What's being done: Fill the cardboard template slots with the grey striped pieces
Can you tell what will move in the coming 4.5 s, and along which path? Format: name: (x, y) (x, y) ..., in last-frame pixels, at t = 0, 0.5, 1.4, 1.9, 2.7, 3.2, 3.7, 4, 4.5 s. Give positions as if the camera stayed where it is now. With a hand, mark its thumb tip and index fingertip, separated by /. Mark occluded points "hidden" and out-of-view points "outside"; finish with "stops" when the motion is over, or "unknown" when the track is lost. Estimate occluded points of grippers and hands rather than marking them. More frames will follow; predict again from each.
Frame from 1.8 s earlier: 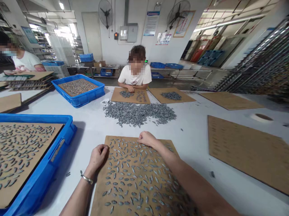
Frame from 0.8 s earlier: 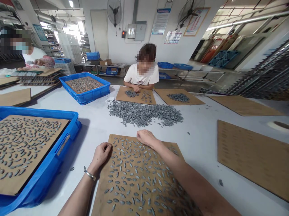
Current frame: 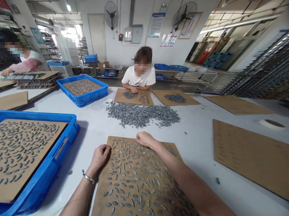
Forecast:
grey striped piece: hidden (141, 127) (147, 140) (145, 140) hidden hidden hidden hidden hidden
grey striped piece: hidden hidden hidden hidden (146, 126) (147, 126) (146, 128) (139, 130) (118, 145)
left hand: (109, 147)/(110, 151) (109, 147)/(110, 151) (109, 147)/(109, 149) (109, 147)/(109, 150) (109, 148)/(110, 152) (109, 148)/(110, 151) (109, 147)/(110, 150) (111, 144)/(113, 145) (111, 147)/(113, 148)
right hand: (138, 141)/(137, 143) (142, 127)/(143, 129) (148, 142)/(148, 143) (147, 142)/(146, 143) (147, 127)/(145, 126) (148, 128)/(146, 127) (147, 129)/(146, 131) (140, 131)/(138, 132) (120, 148)/(119, 149)

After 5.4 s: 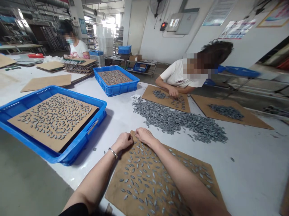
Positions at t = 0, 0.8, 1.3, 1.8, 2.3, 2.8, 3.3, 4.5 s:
grey striped piece: hidden hidden (158, 127) (135, 134) hidden hidden hidden hidden
grey striped piece: hidden hidden hidden hidden (146, 125) (178, 136) (196, 159) hidden
left hand: (130, 141)/(132, 144) (131, 144)/(131, 146) (130, 135)/(128, 138) (129, 134)/(127, 137) (130, 134)/(127, 137) (131, 131)/(127, 135) (131, 130)/(127, 133) unknown
right hand: (136, 135)/(136, 136) (136, 138)/(134, 139) (159, 128)/(158, 128) (137, 136)/(135, 136) (146, 126)/(147, 126) (178, 138)/(175, 137) (199, 161)/(196, 160) (197, 171)/(192, 169)

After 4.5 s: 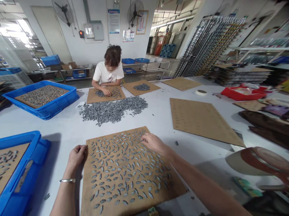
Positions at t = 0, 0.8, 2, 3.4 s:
grey striped piece: hidden (130, 123) (131, 134) (132, 135)
right hand: (143, 141)/(141, 141) (131, 125)/(130, 125) (132, 135)/(130, 136) (133, 137)/(130, 137)

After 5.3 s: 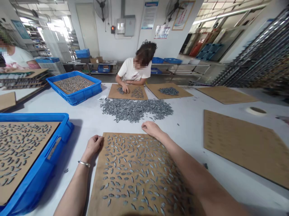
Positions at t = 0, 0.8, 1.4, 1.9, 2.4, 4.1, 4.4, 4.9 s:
grey striped piece: (143, 126) (139, 126) (128, 141) (126, 144) hidden hidden hidden hidden
right hand: (144, 128)/(142, 129) (141, 127)/(139, 126) (131, 142)/(128, 143) (128, 144)/(129, 147) (136, 143)/(135, 145) unknown

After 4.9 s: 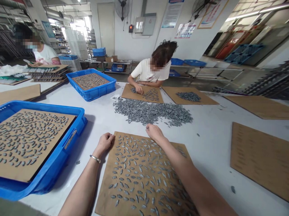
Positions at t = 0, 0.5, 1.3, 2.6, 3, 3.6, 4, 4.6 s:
grey striped piece: (147, 128) (131, 137) (132, 137) hidden hidden hidden hidden hidden
grey striped piece: hidden hidden hidden hidden hidden (144, 122) (146, 122) (154, 137)
right hand: (147, 130)/(145, 129) (134, 140)/(133, 142) (134, 138)/(133, 139) (130, 142)/(128, 143) (128, 142)/(128, 142) (144, 124)/(144, 123) (147, 126)/(145, 123) (156, 137)/(155, 138)

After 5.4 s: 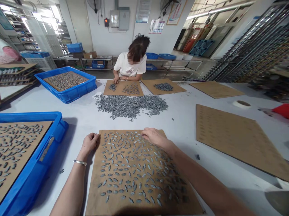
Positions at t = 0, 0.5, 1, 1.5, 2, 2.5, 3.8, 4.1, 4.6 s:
grey striped piece: hidden hidden (132, 120) (126, 124) (122, 130) (123, 134) (121, 131) (121, 132) (124, 135)
right hand: (144, 136)/(143, 138) (142, 138)/(143, 141) (133, 122)/(132, 120) (128, 125)/(126, 126) (124, 131)/(124, 133) (125, 135)/(125, 136) (123, 133)/(122, 134) (123, 132)/(122, 134) (125, 136)/(125, 138)

